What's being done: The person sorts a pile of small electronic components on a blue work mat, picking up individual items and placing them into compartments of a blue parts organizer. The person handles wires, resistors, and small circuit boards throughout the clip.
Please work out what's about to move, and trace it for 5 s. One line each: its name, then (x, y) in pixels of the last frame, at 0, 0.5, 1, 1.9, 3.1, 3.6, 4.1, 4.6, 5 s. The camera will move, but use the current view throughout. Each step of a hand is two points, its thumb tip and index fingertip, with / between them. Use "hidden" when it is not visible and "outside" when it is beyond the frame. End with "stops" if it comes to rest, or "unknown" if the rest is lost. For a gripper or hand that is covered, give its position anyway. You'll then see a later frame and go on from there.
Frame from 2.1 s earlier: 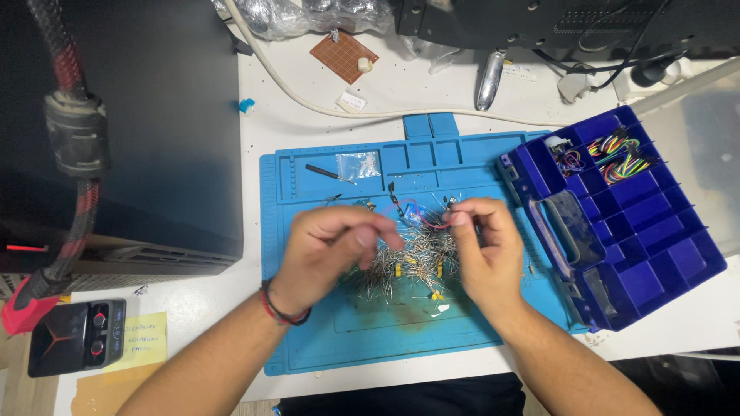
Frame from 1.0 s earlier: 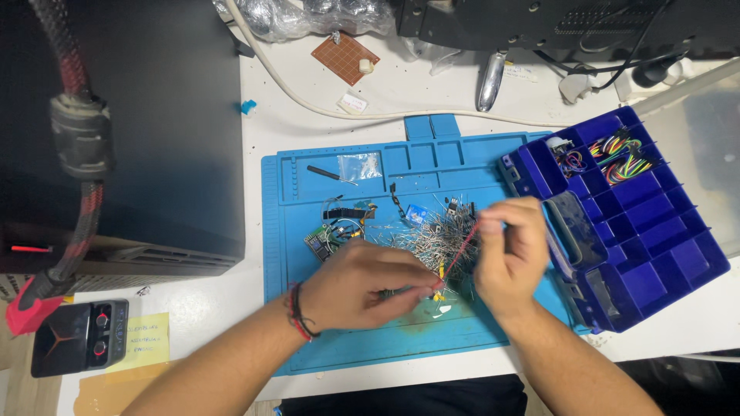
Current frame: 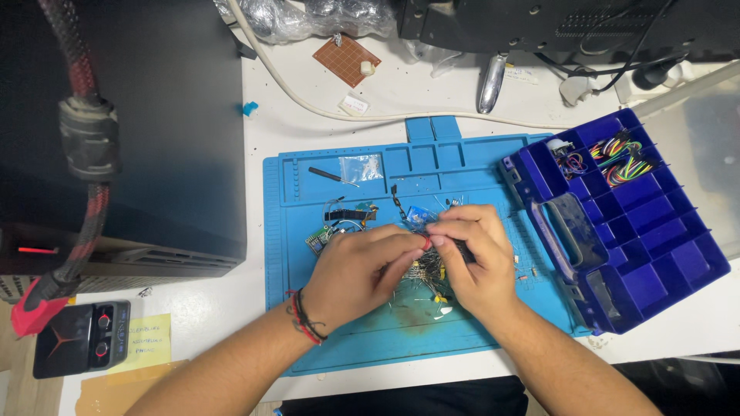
red wire: (427, 243) (423, 244) (433, 258) hidden (570, 162) stops
thin grey wire: (333, 203) (333, 203) (333, 203) (333, 203) hidden hidden (371, 218) (396, 254) (418, 235)
left hand: (411, 250)/(435, 244) (417, 250)/(431, 242) (421, 267)/(433, 259) (408, 260)/(424, 256) (347, 185)/(345, 186) (347, 194)/(320, 205) (365, 199)/(354, 217) (417, 280)/(425, 280) (413, 251)/(414, 231)
right hand: (439, 231)/(431, 226) (423, 254)/(417, 229) (420, 264)/(421, 247) (578, 199)/(590, 189) (588, 187)/(566, 163) (580, 216)/(572, 196) (425, 265)/(424, 235) (417, 265)/(403, 249) (441, 249)/(436, 213)

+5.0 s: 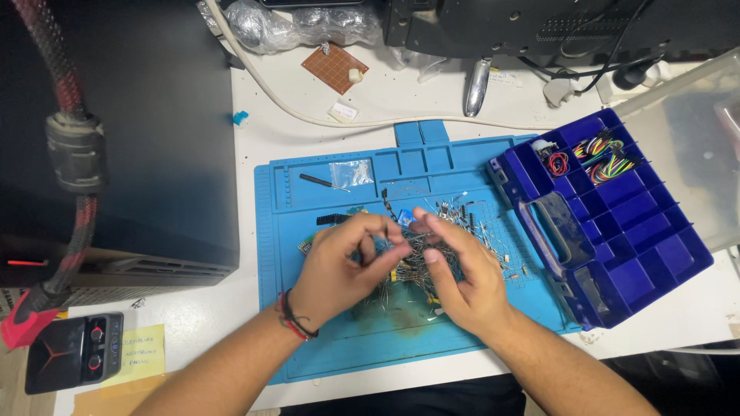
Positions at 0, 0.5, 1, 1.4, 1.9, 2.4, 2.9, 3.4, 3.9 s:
thin grey wire: (407, 237) (434, 246) (457, 263) (416, 247) (380, 249) (447, 264) (387, 235) (413, 247) (413, 248)
left hand: (403, 253)/(402, 233) (407, 266)/(418, 262) (416, 308)/(433, 313) (373, 245)/(387, 238) (352, 211)/(363, 194) (409, 274)/(429, 279) (386, 244)/(400, 231) (403, 257)/(425, 240) (406, 259)/(425, 253)
right hand: (430, 250)/(424, 215) (458, 237)/(464, 234) (471, 229)/(482, 229) (432, 239)/(436, 241) (392, 301)/(399, 291) (475, 245)/(477, 252) (407, 259)/(405, 255) (424, 250)/(419, 245) (429, 245)/(415, 235)

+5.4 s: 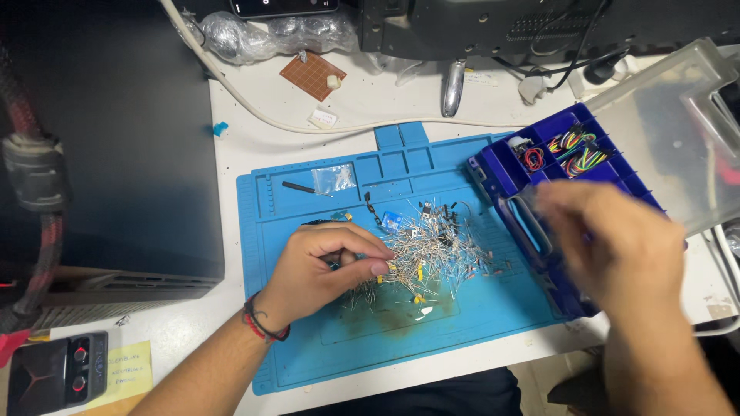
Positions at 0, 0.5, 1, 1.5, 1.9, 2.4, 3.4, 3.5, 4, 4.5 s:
right hand: (549, 202)/(544, 197) (546, 163)/(534, 162) (538, 166)/(533, 164) (546, 183)/(532, 166) (536, 163)/(533, 155) (536, 169)/(531, 159) (533, 165)/(528, 161) (533, 161)/(527, 161) (505, 194)/(503, 185) (474, 207)/(473, 212)

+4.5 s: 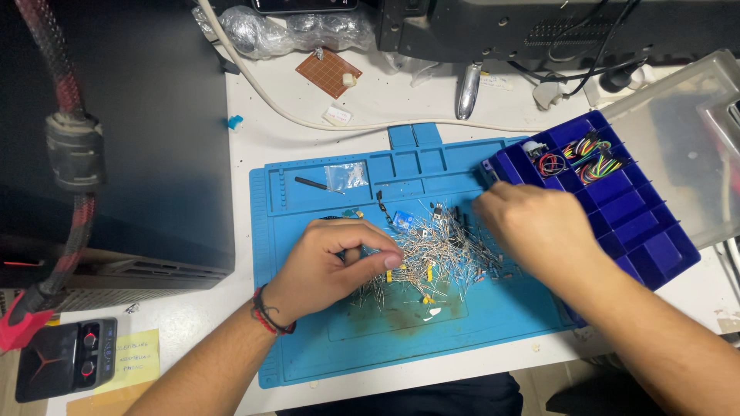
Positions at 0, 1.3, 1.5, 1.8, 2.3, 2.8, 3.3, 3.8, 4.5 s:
thin grey wire: hidden (408, 235) (403, 232) (400, 231) (407, 238) (405, 237) (558, 169) hidden hidden
left hand: (398, 258)/(401, 257) (394, 240)/(415, 224) (388, 237)/(410, 215) (390, 236)/(409, 212) (388, 249)/(412, 220) (384, 251)/(410, 219) (399, 255)/(411, 244) (401, 257)/(411, 252) (318, 186)/(322, 184)
right hand: (489, 208)/(487, 213) (414, 240)/(415, 227) (412, 240)/(410, 234) (402, 242)/(398, 241) (411, 242)/(408, 245) (411, 238)/(406, 239) (576, 163)/(581, 174) (572, 174)/(544, 164) (564, 173)/(539, 168)

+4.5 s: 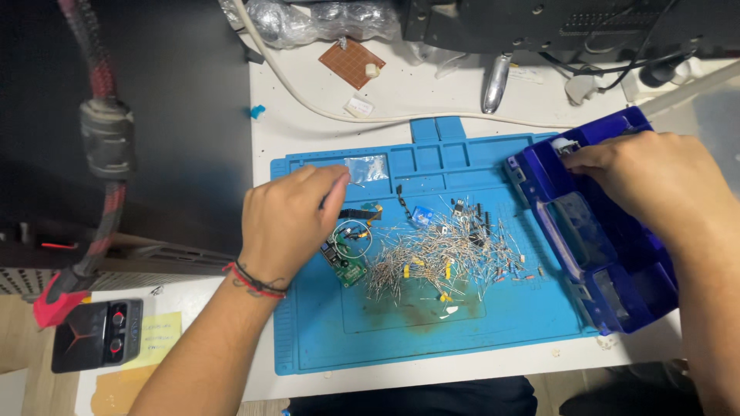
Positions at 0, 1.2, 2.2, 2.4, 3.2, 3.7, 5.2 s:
white wire: (353, 239) (353, 239) (377, 237) (377, 237) (380, 233) (393, 234) (424, 199)
left hand: (339, 178)/(343, 176) (344, 226)/(319, 236) (353, 223)/(340, 230) (354, 225)/(342, 232) (356, 226)/(348, 232) (367, 232)/(360, 236) (407, 246)/(410, 207)
right hand: (596, 172)/(569, 166) (603, 177)/(573, 158) (575, 167)/(585, 164) (593, 160)/(594, 154) (581, 166)/(577, 172) (615, 157)/(598, 154) (435, 235)/(430, 231)

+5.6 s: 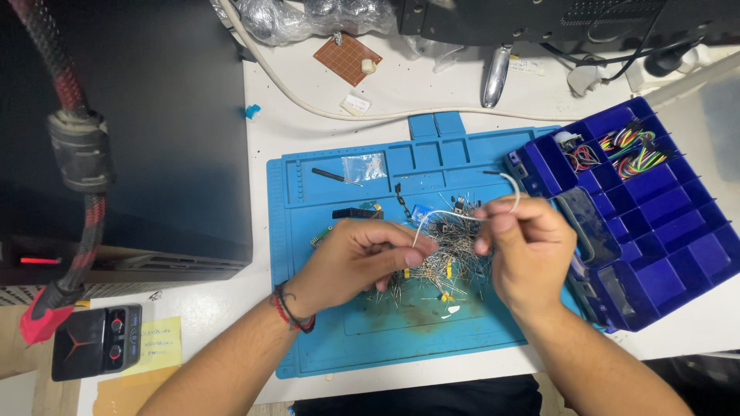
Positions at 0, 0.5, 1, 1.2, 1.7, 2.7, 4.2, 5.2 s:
white wire: (460, 215) (396, 198) (443, 238) (453, 238) (404, 228) (419, 239) (422, 246) (429, 250)
left hand: (424, 257)/(429, 255) (349, 201)/(377, 187) (386, 239)/(421, 230) (412, 255)/(427, 267) (403, 237)/(418, 219) (405, 246)/(430, 242) (403, 255)/(424, 252) (420, 255)/(429, 248)
right hand: (500, 211)/(494, 208) (446, 219)/(444, 219) (477, 243)/(481, 244) (498, 210)/(497, 211) (399, 268)/(407, 271) (420, 254)/(419, 230) (420, 252)/(417, 241) (422, 252)/(427, 243)

